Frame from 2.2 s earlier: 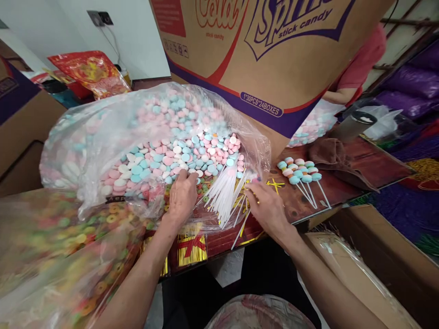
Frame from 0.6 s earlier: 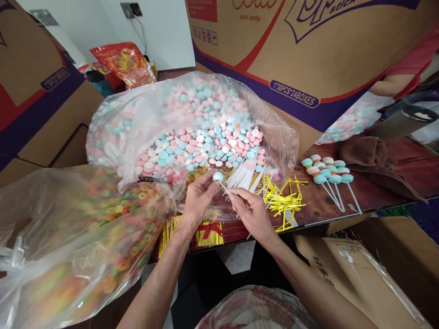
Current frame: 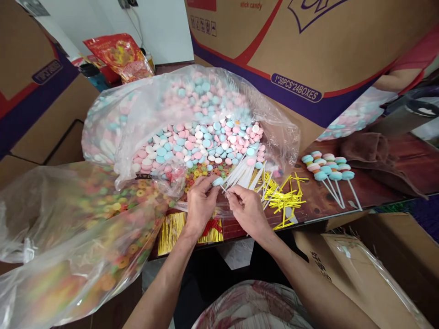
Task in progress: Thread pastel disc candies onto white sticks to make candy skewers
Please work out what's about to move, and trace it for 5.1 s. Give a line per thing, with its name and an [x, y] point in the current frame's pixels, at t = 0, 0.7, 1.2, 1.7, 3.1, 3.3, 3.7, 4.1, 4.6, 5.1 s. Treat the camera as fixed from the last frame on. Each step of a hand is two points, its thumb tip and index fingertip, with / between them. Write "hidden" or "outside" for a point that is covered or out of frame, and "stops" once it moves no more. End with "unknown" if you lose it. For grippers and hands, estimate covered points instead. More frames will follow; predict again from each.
white candy stick: [224, 190] [234, 185] [232, 188] [226, 192] [234, 194] [233, 194] [235, 193] [242, 190] [242, 191] [226, 196]
blue disc candy: [217, 182] [230, 181] [226, 181] [220, 186] [230, 188] [229, 189] [231, 188] [240, 184] [240, 184] [222, 190]
orange ring candy: hidden hidden [211, 171] [207, 176] [227, 183] [226, 183] [228, 182] [239, 178] [238, 178] [218, 185]
pink and white disc candy: hidden hidden hidden hidden hidden hidden [216, 163] [221, 164] [227, 165] [207, 172]
left hand: [217, 184]/[220, 176] [215, 171]/[217, 167] [216, 169]/[215, 167] [211, 175]/[211, 173] [214, 162]/[218, 162] [215, 169]/[218, 170] [215, 163]/[218, 166] [227, 161]/[229, 162] [223, 166]/[228, 162] [213, 174]/[209, 167]
right hand: [229, 194]/[230, 205] [232, 185]/[232, 195] [234, 190]/[230, 196] [230, 193]/[226, 201] [232, 192]/[232, 206] [232, 192]/[233, 206] [233, 191]/[234, 205] [241, 188]/[240, 200] [240, 188]/[239, 200] [225, 196]/[223, 204]

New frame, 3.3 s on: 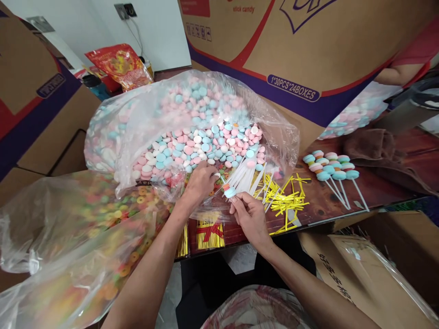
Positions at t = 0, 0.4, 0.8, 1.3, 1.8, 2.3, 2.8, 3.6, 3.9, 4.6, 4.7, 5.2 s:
white candy stick: [234, 198] [235, 197] [243, 194] [243, 195] [226, 200] [224, 201] [222, 200] [227, 198] [224, 201] [223, 201] [223, 202] [222, 204]
blue disc candy: [230, 193] [232, 193] [241, 188] [240, 188] [222, 195] [219, 197] [217, 194] [223, 191] [219, 195] [219, 195] [218, 197] [217, 199]
orange ring candy: [226, 187] [228, 186] [239, 182] [238, 182] [218, 189] [215, 191] [215, 191] [221, 188] [216, 191] [215, 190] [214, 192] [213, 195]
pink and white disc candy: hidden [215, 167] [221, 168] [227, 168] [207, 176] [209, 182] [213, 186] [219, 183] [213, 186] [211, 186] [210, 188] [209, 191]
left hand: [215, 173]/[219, 174] [215, 167]/[218, 170] [227, 164]/[229, 165] [223, 170]/[229, 165] [212, 178]/[209, 172] [210, 185]/[210, 178] [209, 190]/[215, 181] [198, 177]/[206, 172] [205, 176]/[204, 175] [203, 179]/[201, 176] [202, 178]/[201, 175] [205, 182]/[203, 178]
right hand: [232, 197]/[234, 210] [233, 196]/[235, 210] [242, 192]/[241, 204] [240, 193]/[240, 205] [226, 200]/[224, 209] [222, 202]/[225, 214] [219, 199]/[222, 210] [226, 199]/[223, 203] [224, 202]/[221, 209] [224, 201]/[223, 211] [224, 203]/[222, 212] [223, 205]/[224, 216]

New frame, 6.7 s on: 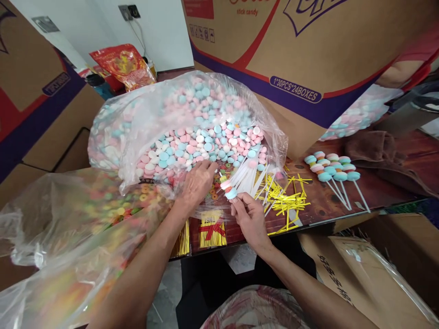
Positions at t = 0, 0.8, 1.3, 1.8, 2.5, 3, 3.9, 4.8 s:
white candy stick: [235, 199] [238, 201] [239, 200] [252, 214] [256, 219] [246, 223] [239, 220] [237, 220]
blue disc candy: [231, 193] [235, 193] [236, 193] [247, 206] [251, 212] [241, 218] [234, 213] [231, 214]
orange ring candy: [228, 189] [233, 187] [234, 187] [244, 200] [247, 206] [236, 213] [231, 209] [227, 209]
pink and white disc candy: [226, 185] [230, 183] [232, 182] [241, 195] [243, 201] [232, 208] [228, 205] [225, 205]
yellow-green ring candy: [224, 179] [228, 177] [230, 176] [238, 189] [240, 195] [227, 202] [225, 201] [222, 201]
white disc candy: hidden [214, 181] [217, 191] [226, 199] [230, 203] [219, 193] [222, 197] [219, 197]
left hand: [209, 171]/[214, 169] [219, 182]/[220, 182] [217, 190]/[222, 186] [221, 200]/[230, 199] [226, 205]/[232, 201] [224, 196]/[221, 187] [220, 202]/[224, 192] [215, 198]/[218, 189]
right hand: [233, 197]/[236, 211] [235, 196]/[237, 210] [237, 196]/[237, 208] [249, 211]/[253, 226] [255, 217]/[258, 232] [245, 222]/[250, 238] [239, 218]/[244, 231] [236, 216]/[239, 231]

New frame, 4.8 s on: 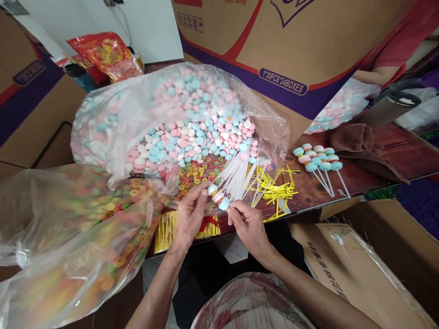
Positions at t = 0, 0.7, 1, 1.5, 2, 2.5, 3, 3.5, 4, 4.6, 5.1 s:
white candy stick: [229, 209] [321, 174] [335, 171] [344, 181] stops
blue disc candy: [224, 204] [316, 164] [332, 162] [338, 165] stops
orange ring candy: [220, 200] [311, 161] hidden hidden hidden hidden hidden hidden hidden hidden hidden
pink and white disc candy: [217, 196] [309, 155] hidden hidden hidden hidden hidden hidden hidden hidden hidden
yellow-green ring candy: [215, 193] [308, 151] hidden hidden hidden hidden hidden hidden hidden hidden hidden
white disc candy: [212, 189] [306, 146] hidden hidden hidden hidden hidden hidden hidden hidden hidden
white candy stick: hidden hidden hidden hidden [235, 170] [232, 189] [224, 191] [223, 193] [221, 192] [216, 192] [213, 198]
left hand: [208, 190]/[210, 182] [199, 183]/[195, 177] [191, 185]/[191, 179] [207, 173]/[213, 170] [206, 175]/[208, 178] [202, 173]/[202, 177] [192, 159]/[196, 152] [190, 158]/[193, 152] [192, 161]/[196, 155] [207, 180]/[206, 175] [205, 189]/[206, 183]
right hand: [229, 206]/[232, 221] [314, 174]/[306, 177] [333, 164]/[331, 162] [233, 163]/[228, 160] [235, 172]/[234, 162] [235, 192]/[235, 201] [232, 199]/[230, 209] [231, 200]/[230, 210] [231, 201]/[229, 209] [225, 200]/[222, 207] [219, 202]/[214, 211]

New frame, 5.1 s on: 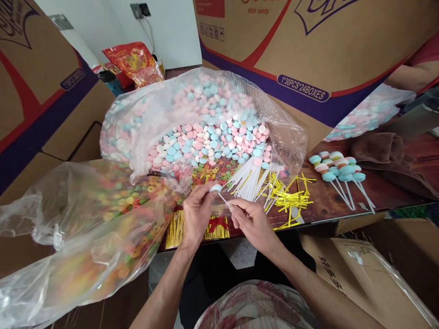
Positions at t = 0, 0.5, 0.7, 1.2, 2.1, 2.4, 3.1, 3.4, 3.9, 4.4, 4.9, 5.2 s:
white candy stick: [224, 200] [238, 200] [242, 199] [240, 201] [232, 202] [232, 203] [237, 194] [237, 194] [236, 196] stops
blue and white disc candy: [215, 188] [234, 194] [238, 194] [235, 196] [227, 198] [227, 197] [233, 189] [234, 189] [233, 191] stops
red ring candy: hidden hidden hidden [220, 177] [218, 187] [216, 187] [230, 184] [230, 184] stops
left hand: [217, 190]/[218, 184] [228, 197]/[233, 189] [220, 183]/[229, 179] [221, 176]/[222, 175] [220, 182]/[217, 183] [218, 181]/[216, 186] [216, 170]/[218, 168] [209, 164]/[213, 162] [197, 156]/[202, 153] [196, 146]/[200, 145] [206, 154]/[208, 151] [213, 165]/[215, 161]
right hand: [230, 204]/[225, 213] [234, 198]/[237, 212] [241, 197]/[243, 210] [240, 201]/[240, 213] [231, 202]/[231, 212] [231, 202]/[233, 214] [236, 193]/[237, 207] [235, 194]/[238, 209] stops

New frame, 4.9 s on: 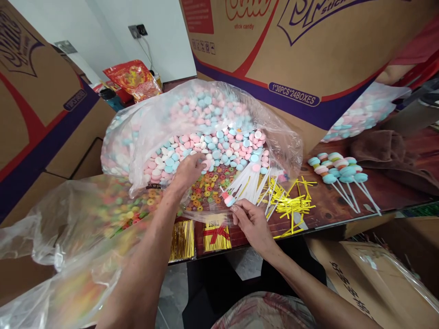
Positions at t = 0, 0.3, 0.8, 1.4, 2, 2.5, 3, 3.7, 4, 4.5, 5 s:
white candy stick: [234, 207] [234, 206] [236, 206] [233, 195] [229, 209] [229, 215] [225, 215] [237, 204] [235, 206] [236, 206] [229, 211]
blue and white disc candy: [230, 201] [230, 200] [232, 199] [230, 189] [224, 204] [224, 209] [221, 209] [234, 196] [231, 200] [231, 199] [225, 205]
red ring candy: [226, 196] [226, 195] [228, 193] [227, 182] [219, 198] [219, 204] [219, 203] [232, 192] [228, 195] [229, 194] [221, 201]
pink disc candy: hidden [215, 170] [215, 168] [221, 195] [209, 193] [212, 195] [217, 198] [229, 187] [225, 190] [226, 189] [217, 196]
left hand: [204, 163]/[206, 160] [212, 173]/[214, 169] [213, 171]/[215, 167] [223, 196]/[223, 187] [214, 194]/[212, 188] [215, 197]/[213, 189] [215, 203]/[219, 192] [213, 186]/[222, 181] [213, 182]/[218, 184] [215, 185]/[221, 188] [209, 187]/[211, 184]
right hand: [232, 205]/[236, 218] [233, 205]/[236, 218] [234, 204]/[237, 217] [225, 199]/[230, 201] [229, 209]/[229, 220] [227, 214]/[231, 227] [223, 213]/[227, 226] [236, 203]/[233, 205] [235, 208]/[229, 209] [236, 208]/[233, 216] [232, 214]/[227, 218]

